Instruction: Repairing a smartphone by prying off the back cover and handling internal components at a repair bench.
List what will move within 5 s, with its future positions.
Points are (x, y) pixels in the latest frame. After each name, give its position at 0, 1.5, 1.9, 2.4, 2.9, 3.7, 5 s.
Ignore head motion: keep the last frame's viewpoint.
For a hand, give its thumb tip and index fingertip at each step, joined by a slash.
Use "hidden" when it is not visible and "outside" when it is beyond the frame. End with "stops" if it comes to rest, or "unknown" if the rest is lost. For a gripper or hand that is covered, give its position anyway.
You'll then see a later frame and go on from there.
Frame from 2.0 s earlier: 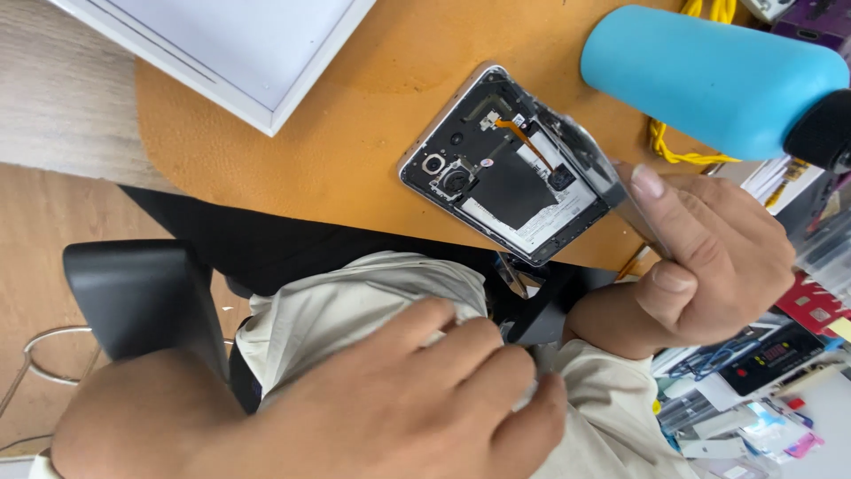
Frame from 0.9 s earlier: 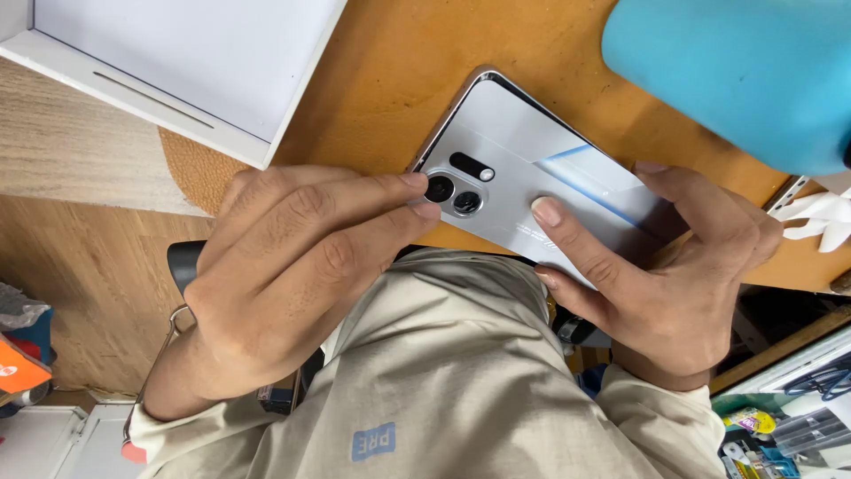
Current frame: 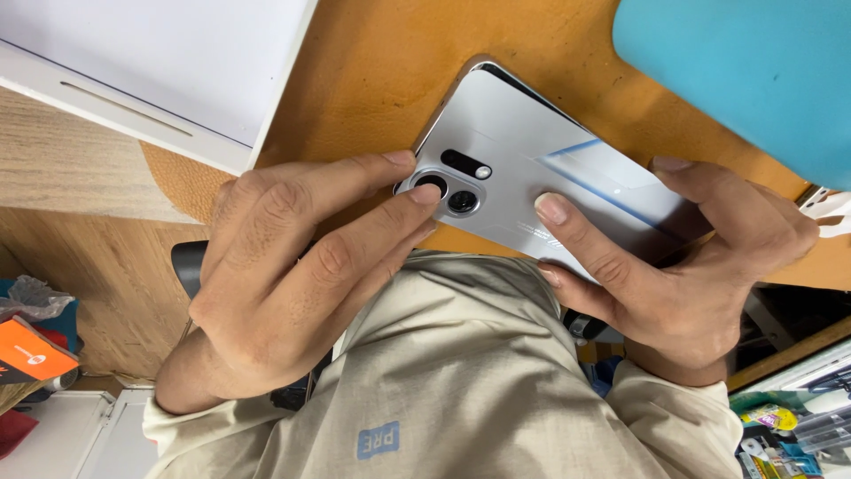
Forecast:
left hand: (432, 214)/(427, 195) (429, 206)/(429, 188) (432, 197)/(403, 185) (413, 212)/(434, 195) (440, 209)/(430, 237) (434, 207)/(439, 231) (445, 204)/(443, 226)
right hand: (537, 269)/(562, 195) (538, 279)/(556, 196) (544, 289)/(553, 196) (539, 273)/(552, 200) (539, 295)/(545, 213) (539, 291)/(544, 203) (535, 278)/(553, 203)

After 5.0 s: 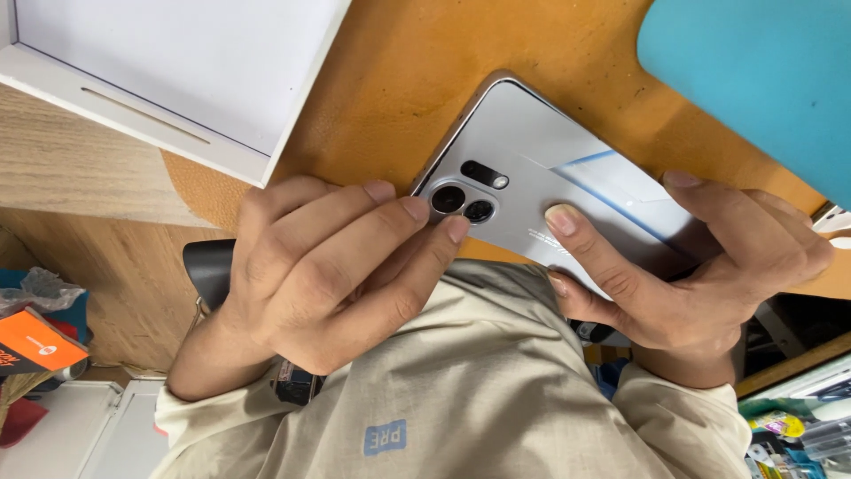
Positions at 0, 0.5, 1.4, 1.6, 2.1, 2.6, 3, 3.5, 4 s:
silver phone back cover: (564, 190) (555, 195) (656, 187) (654, 192) (647, 200) stops
opened smartphone body: (560, 185) (563, 187) (543, 181) (540, 186) (529, 179) stops
left hand: (455, 210)/(453, 233) (458, 231)/(460, 250) (419, 257)/(430, 275) (443, 281)/(441, 307) (470, 245)/(465, 285) (471, 250)/(473, 300) (478, 248)/(483, 309) stops
right hand: (544, 284)/(564, 209) (569, 278)/(584, 211) (755, 319)/(703, 158) (750, 306)/(691, 154) (762, 304)/(670, 163) (767, 304)/(668, 167) (764, 306)/(666, 174) (763, 307)/(667, 171) (758, 300)/(663, 169)

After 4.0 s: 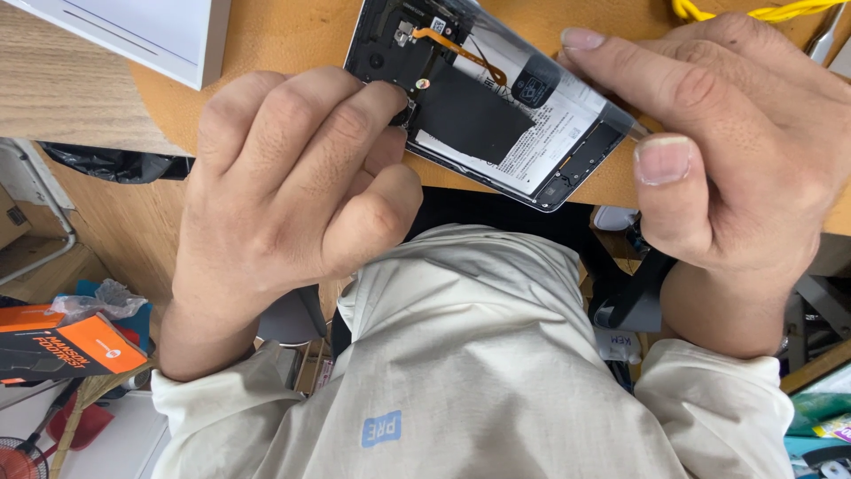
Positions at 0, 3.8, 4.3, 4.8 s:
silver phone back cover: (558, 69) (609, 38) (610, 41) (585, 24)
right hand: (664, 139)/(584, 48) (693, 130)/(672, 89) (698, 142)/(663, 79) (683, 129)/(688, 125)

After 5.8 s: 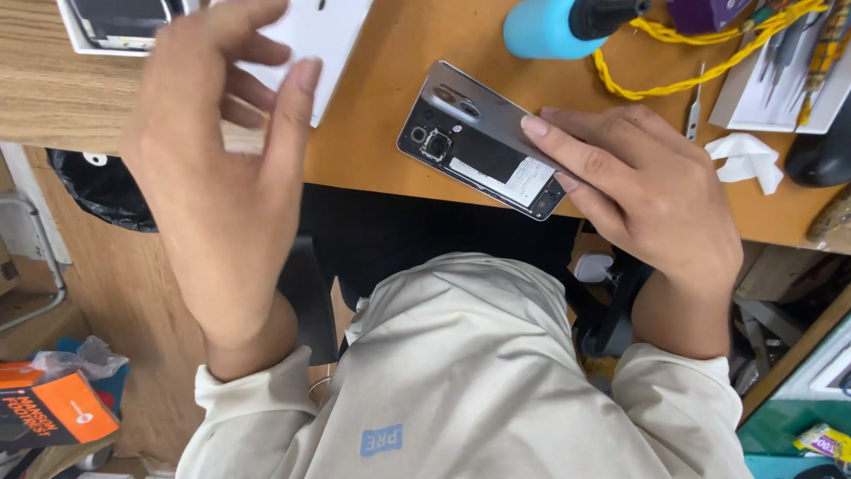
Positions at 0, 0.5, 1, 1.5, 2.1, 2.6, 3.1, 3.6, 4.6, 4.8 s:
silver phone back cover: (492, 122) (494, 137) (493, 134) (492, 143) (489, 148) (492, 147) (493, 153) (492, 156) (496, 140) (496, 138)
opened smartphone body: (484, 146) (491, 142) (491, 144) (487, 153) (485, 155) (489, 156) (491, 158) (490, 163) (493, 154) (494, 153)
left hand: (300, 48)/(277, 11) (418, 153)/(405, 120) (425, 166)/(404, 127) (414, 167)/(405, 138) (419, 169)/(387, 117) (420, 151)/(425, 165) (423, 159)/(424, 169) (421, 155)/(422, 163) (424, 147)/(406, 119) (421, 141)/(411, 119)
right hand: (570, 159)/(534, 128) (542, 156)/(495, 146) (512, 215)/(498, 158) (504, 231)/(501, 171) (508, 246)/(488, 175) (510, 251)/(498, 178) (503, 251)/(500, 183) (485, 220)/(540, 164) (506, 232)/(509, 173) (505, 228)/(508, 173)

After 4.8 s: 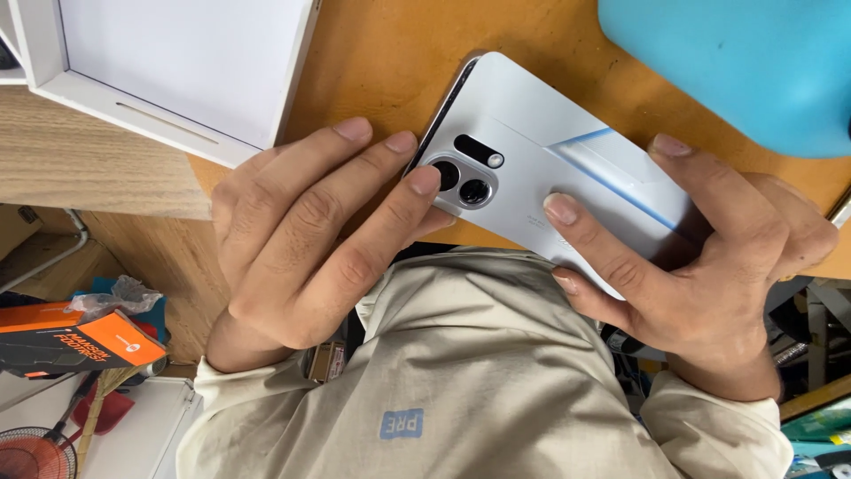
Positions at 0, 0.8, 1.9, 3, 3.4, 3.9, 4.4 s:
left hand: (441, 198)/(426, 169) (438, 172)/(447, 186) (436, 191)/(442, 196) (426, 180)/(412, 212) (419, 175)/(404, 213) (413, 167)/(391, 216) (410, 175)/(397, 212)
right hand: (555, 273)/(565, 192) (542, 256)/(560, 198) (549, 286)/(557, 210) (547, 279)/(561, 207) (551, 284)/(555, 211) (563, 301)/(575, 216) (543, 274)/(565, 209)

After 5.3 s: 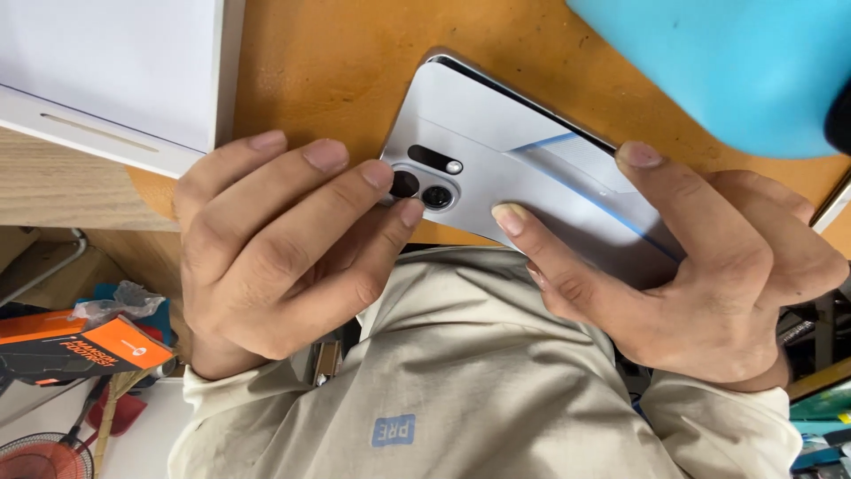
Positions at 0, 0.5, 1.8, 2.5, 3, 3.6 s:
silver phone back cover: (524, 173) (528, 169) (501, 187) (493, 185) (494, 187) (489, 192)
opened smartphone body: (524, 166) (525, 166) (497, 187) (490, 184) (490, 183) (486, 189)
left hand: (407, 181)/(404, 223) (410, 184)/(391, 220) (395, 190)/(397, 172) (359, 176)/(381, 189) (348, 183)/(376, 189) (360, 192)/(396, 166)
right hand: (529, 273)/(513, 216) (542, 245)/(558, 189) (522, 252)/(523, 190) (518, 233)/(508, 176) (518, 244)/(518, 177) (521, 259)/(527, 174)

